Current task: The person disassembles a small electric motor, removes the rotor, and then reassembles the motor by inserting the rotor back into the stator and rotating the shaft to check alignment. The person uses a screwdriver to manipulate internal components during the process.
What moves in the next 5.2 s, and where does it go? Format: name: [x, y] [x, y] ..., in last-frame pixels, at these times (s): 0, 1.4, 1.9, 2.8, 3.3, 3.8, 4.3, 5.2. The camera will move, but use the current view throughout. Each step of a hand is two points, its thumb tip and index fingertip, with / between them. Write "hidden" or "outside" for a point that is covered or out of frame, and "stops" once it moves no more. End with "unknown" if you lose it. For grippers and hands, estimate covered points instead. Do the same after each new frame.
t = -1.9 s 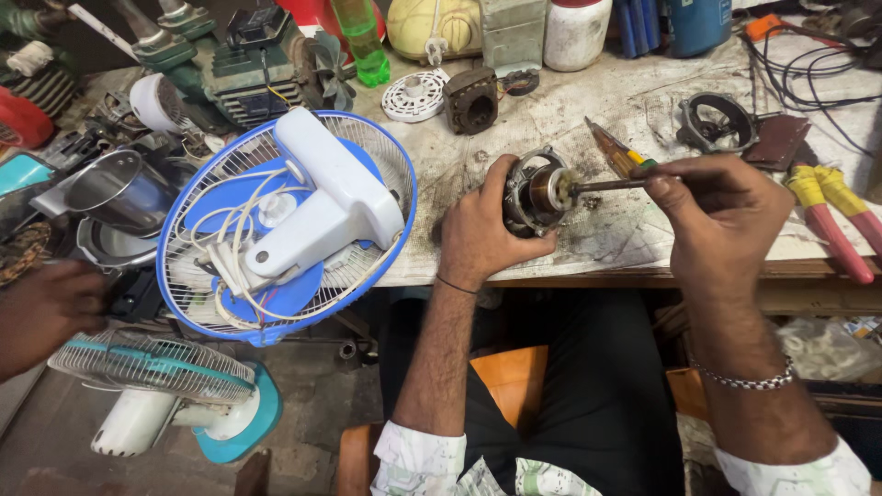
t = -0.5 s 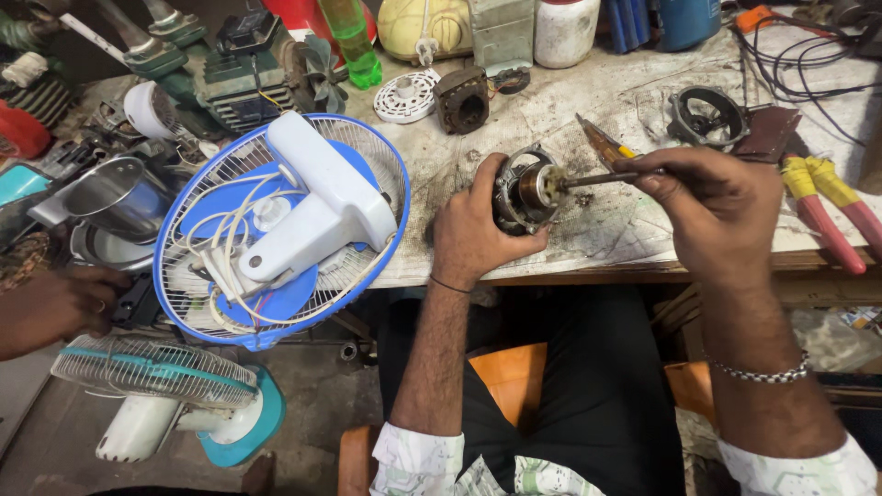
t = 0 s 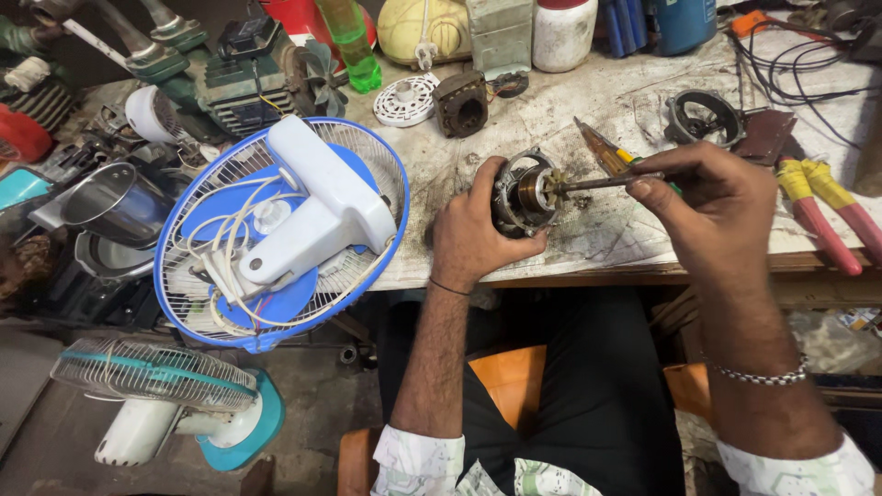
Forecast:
grey metal motor end housing: [522, 194] [525, 196] [523, 195] [526, 198] [520, 191] [511, 180] stops
rotor with long steel shaft: [542, 189] [547, 192] [541, 188] [546, 196] [537, 185] [530, 168] stops
left hand: [543, 230]/[503, 159] [545, 234]/[506, 157] [544, 231]/[502, 159] [548, 235]/[507, 160] [548, 228]/[497, 156] [543, 212]/[485, 150] [538, 211]/[493, 154] [540, 209]/[494, 156]
right hand: [631, 182]/[642, 171] [652, 171]/[676, 199] [634, 180]/[645, 156] [651, 175]/[688, 211] [546, 214]/[542, 158] [521, 185]/[552, 123] [524, 188]/[556, 121] [518, 192]/[522, 97]

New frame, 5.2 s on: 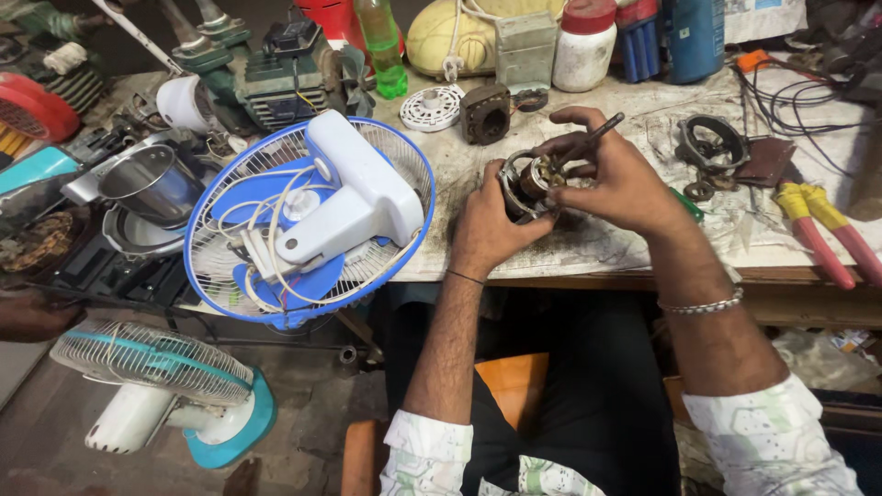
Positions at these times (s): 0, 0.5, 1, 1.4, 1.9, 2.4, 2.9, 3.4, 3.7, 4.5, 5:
rotor with long steel shaft: [543, 175] [542, 174] [548, 179] [544, 173] [554, 177] [543, 173] [548, 174] [557, 174] [558, 174] [597, 164] [674, 129]
right hand: [535, 197]/[543, 110] [537, 192]/[562, 92] [544, 190]/[590, 108] [541, 202]/[556, 99] [550, 193]/[588, 122] [539, 196]/[553, 107] [541, 195]/[562, 99] [549, 192]/[589, 113] [535, 194]/[566, 125] [587, 196]/[591, 145] [651, 147]/[684, 109]

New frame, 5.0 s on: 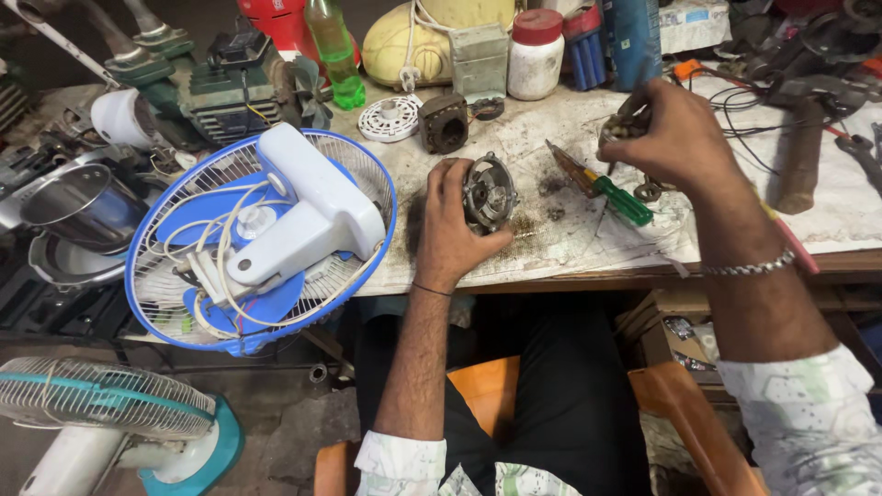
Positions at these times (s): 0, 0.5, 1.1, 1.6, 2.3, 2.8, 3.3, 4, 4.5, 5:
grey metal motor end housing: [489, 194] [492, 199] [510, 203] [511, 195] [464, 171] [457, 170] [464, 180] [464, 184] [443, 184] [460, 189]
rotor with long steel shaft: [623, 134] [586, 144] hidden hidden [583, 146] stops
rusty brown stator with wires: [442, 123] [442, 123] [442, 123] [467, 122] [534, 203] [513, 219] [517, 220] [561, 220] [557, 219] [601, 184]
left hand: [503, 225]/[465, 157] [507, 231]/[473, 164] [522, 247]/[496, 164] [502, 229]/[491, 168] [460, 200]/[436, 144] [455, 196]/[432, 150] [445, 210]/[441, 165] [476, 217]/[440, 167] [471, 204]/[409, 165] [480, 219]/[425, 162]
right hand: [604, 151]/[631, 115] [565, 160]/[598, 142] [468, 138]/[435, 82] [467, 153]/[468, 103] [548, 232]/[551, 192] [517, 247]/[514, 208] [499, 258]/[555, 200] [544, 256]/[573, 184] [564, 254]/[583, 169] [653, 179]/[592, 153]

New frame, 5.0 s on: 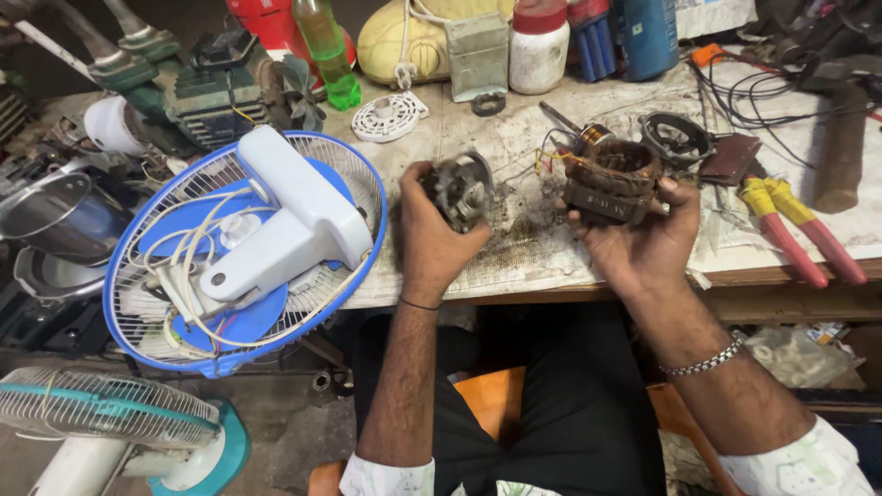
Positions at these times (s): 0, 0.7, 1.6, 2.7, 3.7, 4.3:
rusty brown stator with wires: [612, 183] [597, 195] [591, 199] [600, 192] [586, 190] [588, 185]
left hand: [482, 223]/[423, 164] [534, 196]/[545, 173] [523, 208]/[533, 215] [499, 227]/[519, 231] [460, 231]/[441, 129] [474, 215]/[462, 142]
right hand: [670, 177]/[602, 150] [648, 197]/[597, 163] [638, 194]/[585, 168] [652, 185]/[594, 160] [636, 183]/[579, 165] [628, 180]/[583, 162]

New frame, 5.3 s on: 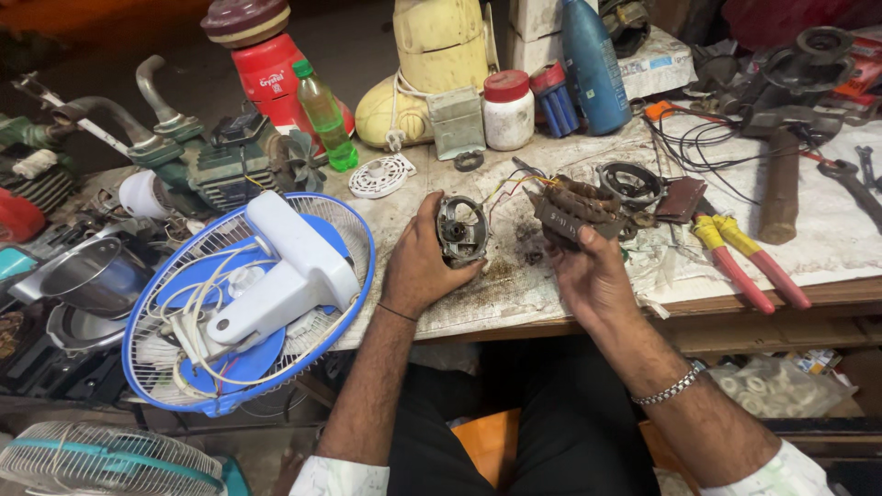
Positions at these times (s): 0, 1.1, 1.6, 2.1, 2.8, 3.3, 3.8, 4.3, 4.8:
rusty brown stator with wires: [579, 214] [562, 222] [556, 225] [555, 225] [554, 227] [555, 223] [557, 224] [560, 225] [553, 229]
left hand: [482, 264]/[434, 189] [483, 259]/[437, 187] [486, 262]/[446, 190] [482, 258]/[437, 189] [479, 267]/[464, 226] [489, 273]/[493, 214] [490, 270]/[483, 233] [494, 269]/[473, 239] [490, 270]/[465, 223]
right hand: [584, 234]/[580, 199] [553, 250]/[559, 202] [563, 256]/[551, 204] [560, 254]/[552, 206] [557, 248]/[548, 209] [555, 247]/[552, 206] [557, 251]/[555, 206] [560, 250]/[558, 206] [550, 253]/[549, 208]

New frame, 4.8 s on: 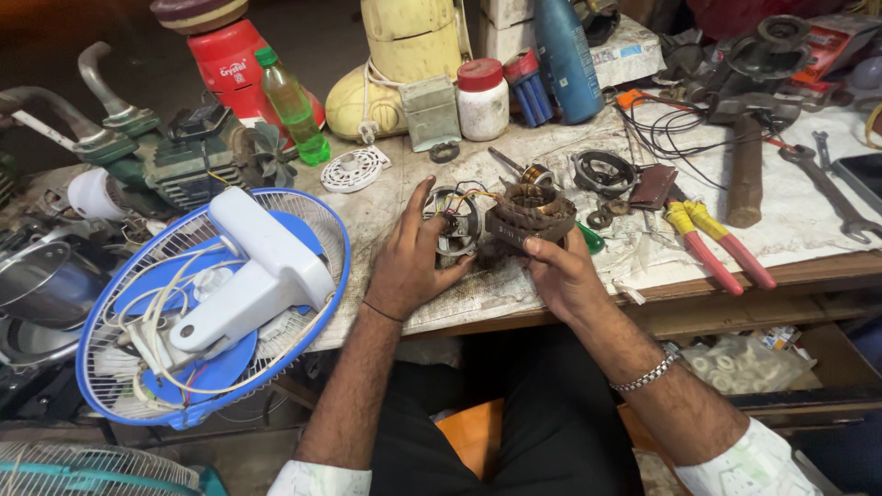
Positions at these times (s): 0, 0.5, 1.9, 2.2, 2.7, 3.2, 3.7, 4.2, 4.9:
grey metal motor end housing: [452, 222] [447, 223] [387, 202] [368, 204] [418, 208] [413, 206] [418, 210] [378, 203] [357, 174]
rusty brown stator with wires: [531, 219] [529, 219] [497, 193] [490, 208] [494, 207] stops
left hand: [470, 262]/[442, 216] [466, 257]/[428, 200] [425, 218]/[363, 194] [408, 212]/[340, 205] [456, 220]/[400, 204] [446, 225]/[385, 207] [445, 230]/[390, 218] [420, 224]/[328, 198] [393, 194]/[304, 170]
right hand: [529, 243]/[526, 199] [527, 245]/[524, 202] [471, 235]/[507, 161] [471, 238]/[508, 175] [446, 209]/[445, 197] [508, 213]/[508, 199] [516, 220]/[514, 207] [575, 203]/[575, 185] [415, 285]/[413, 271]

